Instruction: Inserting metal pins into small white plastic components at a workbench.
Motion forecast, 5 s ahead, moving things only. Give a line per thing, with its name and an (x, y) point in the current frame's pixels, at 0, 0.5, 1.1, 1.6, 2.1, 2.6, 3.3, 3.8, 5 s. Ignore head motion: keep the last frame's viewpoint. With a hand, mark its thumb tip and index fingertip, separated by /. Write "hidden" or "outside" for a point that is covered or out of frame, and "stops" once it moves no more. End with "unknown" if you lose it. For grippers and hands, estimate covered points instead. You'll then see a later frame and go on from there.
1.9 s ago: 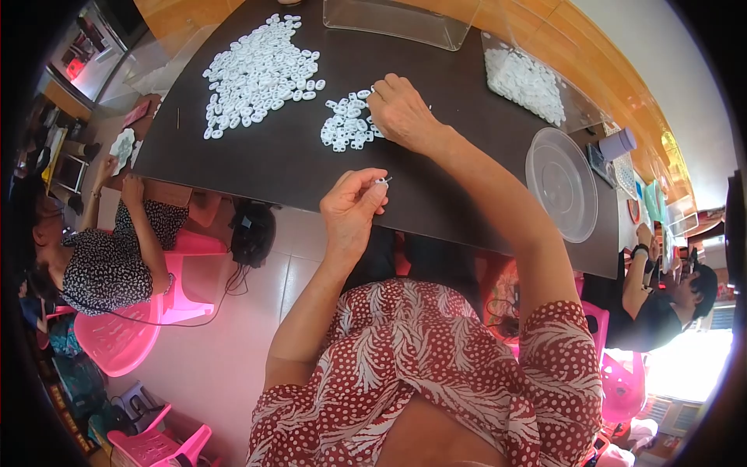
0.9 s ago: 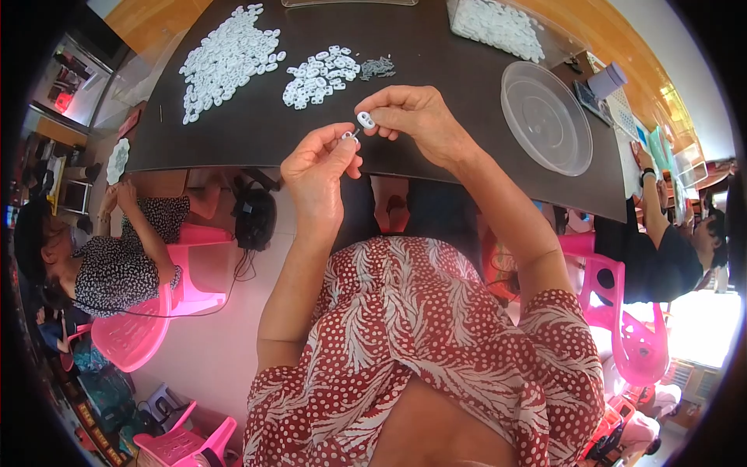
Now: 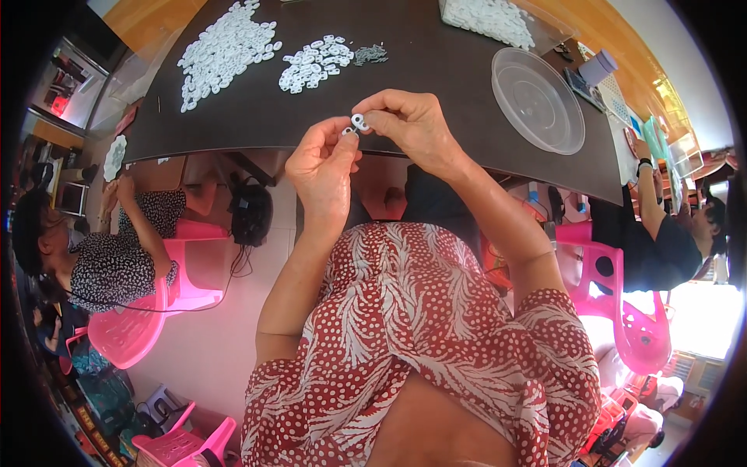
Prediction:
white plastic insert with metal pin: (348, 132) (359, 127) (363, 124) (371, 121) (368, 115) (364, 114) (357, 115) hidden hidden
white oval two-hole plastic shell: (360, 121) (361, 121) (364, 117) (369, 112) (368, 108) (363, 105) (357, 110) (359, 109) hidden
left hand: (353, 133)/(349, 118) (358, 127)/(356, 112) (356, 117)/(358, 108) (361, 117)/(362, 97) (357, 113)/(360, 98) (348, 110)/(351, 98) (346, 117)/(350, 105) (346, 111)/(350, 107) (317, 91)/(311, 93)
right hand: (369, 115)/(358, 114) (373, 119)/(365, 116) (373, 133)/(368, 112) (378, 127)/(379, 102) (370, 122)/(377, 98) (362, 121)/(370, 95) (355, 119)/(362, 101) (356, 116)/(363, 101) outside

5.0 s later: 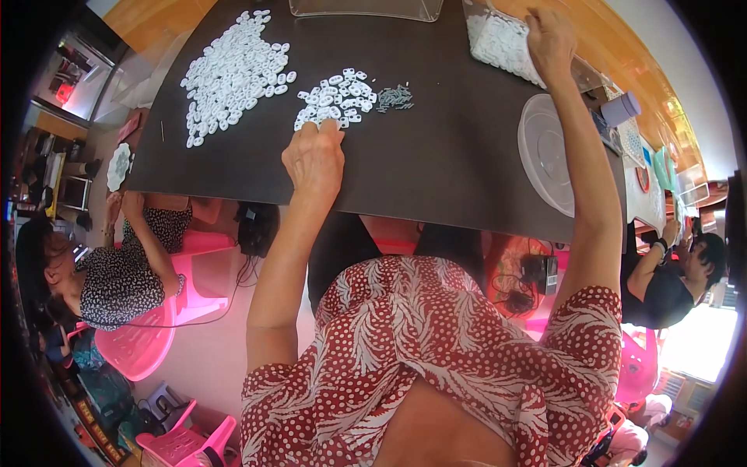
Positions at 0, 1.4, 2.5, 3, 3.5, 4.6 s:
small white plastic insert: hidden (363, 138) (362, 156) (361, 163) (365, 169) (350, 160)
left hand: (336, 133)/(329, 135) (356, 138)/(359, 138) (361, 158)/(364, 146) (360, 163)/(365, 154) (364, 169)/(368, 159) (348, 160)/(349, 151)
right hand: (532, 18)/(535, 13) (410, 123)/(414, 122) (380, 160)/(377, 148) (377, 161)/(374, 147) (373, 165)/(370, 151) (366, 150)/(368, 150)

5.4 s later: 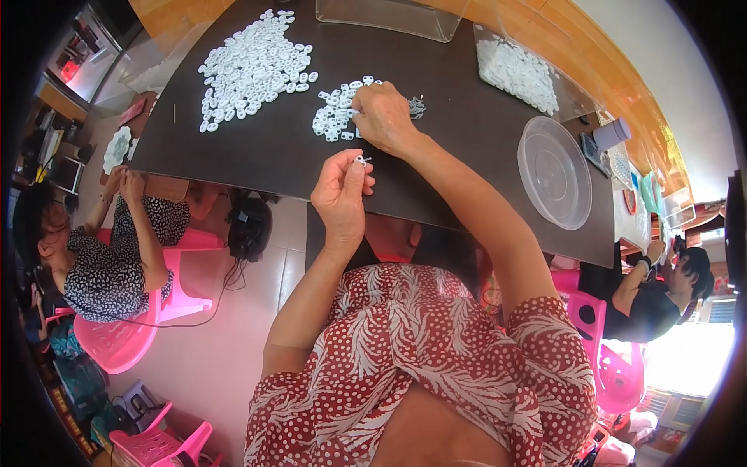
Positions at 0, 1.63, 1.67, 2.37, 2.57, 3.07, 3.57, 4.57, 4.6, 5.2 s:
small white plastic insert: (360, 160) (366, 156) (367, 156) (367, 160) (368, 161) (374, 163) (379, 166) stops
small metal pin: (368, 159) (374, 154) (376, 154) (374, 158) (376, 158) (382, 160) (387, 162) hidden hidden hidden
left hand: (357, 162)/(358, 152) (364, 157)/(365, 149) (365, 157)/(365, 149) (365, 160)/(366, 153) (367, 161)/(367, 153) (372, 163)/(372, 156) (378, 165)/(378, 159) (378, 169)/(378, 160) (378, 169)/(378, 160) (382, 169)/(381, 155)
right hand: (360, 115)/(360, 108) (395, 165)/(392, 162) (394, 165)/(391, 163) (390, 168)/(386, 163) (393, 162)/(387, 157) (398, 159)/(392, 152) (400, 157)/(394, 149) (393, 163)/(388, 157) (393, 163)/(388, 157) (396, 176)/(392, 161)

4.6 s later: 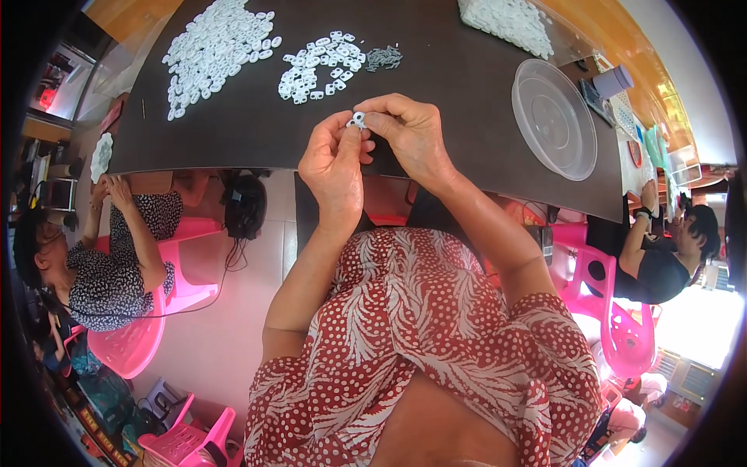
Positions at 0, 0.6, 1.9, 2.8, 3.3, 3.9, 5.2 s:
small white plastic insert: (354, 125) (357, 126) (378, 128) (377, 130) (378, 129) (378, 131) (369, 142)
white oval two-hole plastic shell: (358, 118) (363, 118) (377, 118) (375, 120) (377, 123) (379, 125) (369, 137)
left hand: (353, 126)/(352, 116) (357, 125)/(355, 110) (365, 122)/(369, 109) (367, 121)/(368, 107) (366, 119)/(369, 114) (369, 130)/(371, 114) (352, 143)/(359, 129)
right hand: (370, 117)/(363, 111) (374, 131)/(368, 116) (383, 134)/(384, 112) (380, 133)/(383, 110) (377, 138)/(384, 117) (379, 138)/(387, 119) (364, 142)/(377, 124)

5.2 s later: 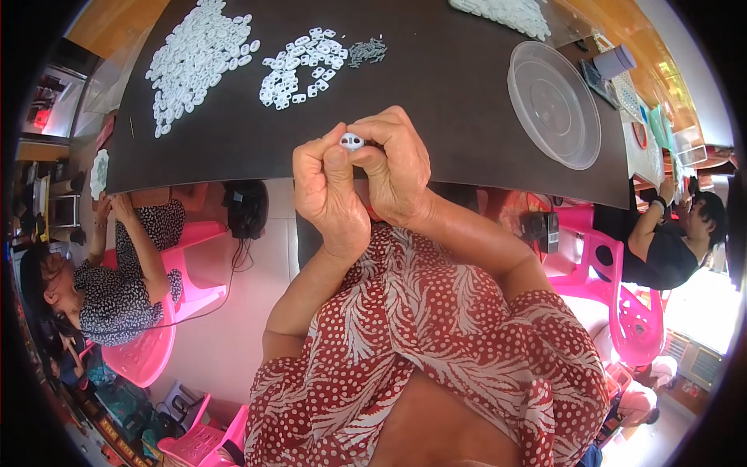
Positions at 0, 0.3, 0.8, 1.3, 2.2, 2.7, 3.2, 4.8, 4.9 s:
white oval two-hole plastic shell: (351, 141) (349, 142) (351, 124) hidden hidden hidden hidden hidden hidden
left hand: (333, 150)/(341, 134) (331, 149)/(344, 141) (339, 129)/(343, 111) (317, 95)/(320, 89) (310, 99)/(321, 88) (342, 130)/(342, 120) (345, 128)/(342, 121) unknown
right hand: (346, 148)/(359, 126) (344, 146)/(357, 130) (355, 133)/(360, 119) outside outside (377, 61)/(359, 58) (376, 68)/(362, 67) (366, 69)/(359, 63) (362, 75)/(357, 69)

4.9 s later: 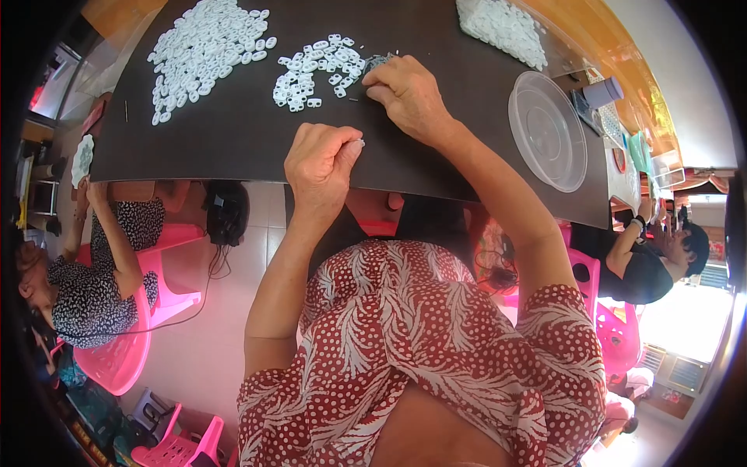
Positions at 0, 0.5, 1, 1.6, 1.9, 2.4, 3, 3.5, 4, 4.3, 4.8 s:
small white plastic insert: (361, 142) (353, 136) (356, 135) (359, 138) (357, 141) (359, 145) (362, 149) (352, 145) (336, 142) (327, 141) (314, 131)
small metal pin: hidden hidden (363, 129) (367, 138) (364, 139) (365, 143) (365, 145) (358, 146) (343, 140) (335, 138) (320, 126)
left hand: (358, 140)/(355, 134) (348, 135)/(345, 130) (356, 134)/(356, 118) (358, 142)/(354, 119) (354, 144)/(351, 125) (353, 149)/(354, 134) (356, 149)/(359, 136) (349, 150)/(348, 134) (353, 152)/(356, 145) (328, 146)/(325, 130) (313, 133)/(310, 118)
right hand: (376, 88)/(372, 81) (363, 104)/(368, 98) (374, 132)/(371, 121) (374, 139)/(372, 126) (372, 141)/(370, 128) (373, 142)/(374, 131) (371, 147)/(370, 136) (365, 146)/(361, 137) (363, 150)/(366, 149) (354, 119)/(354, 117) (326, 63)/(320, 58)

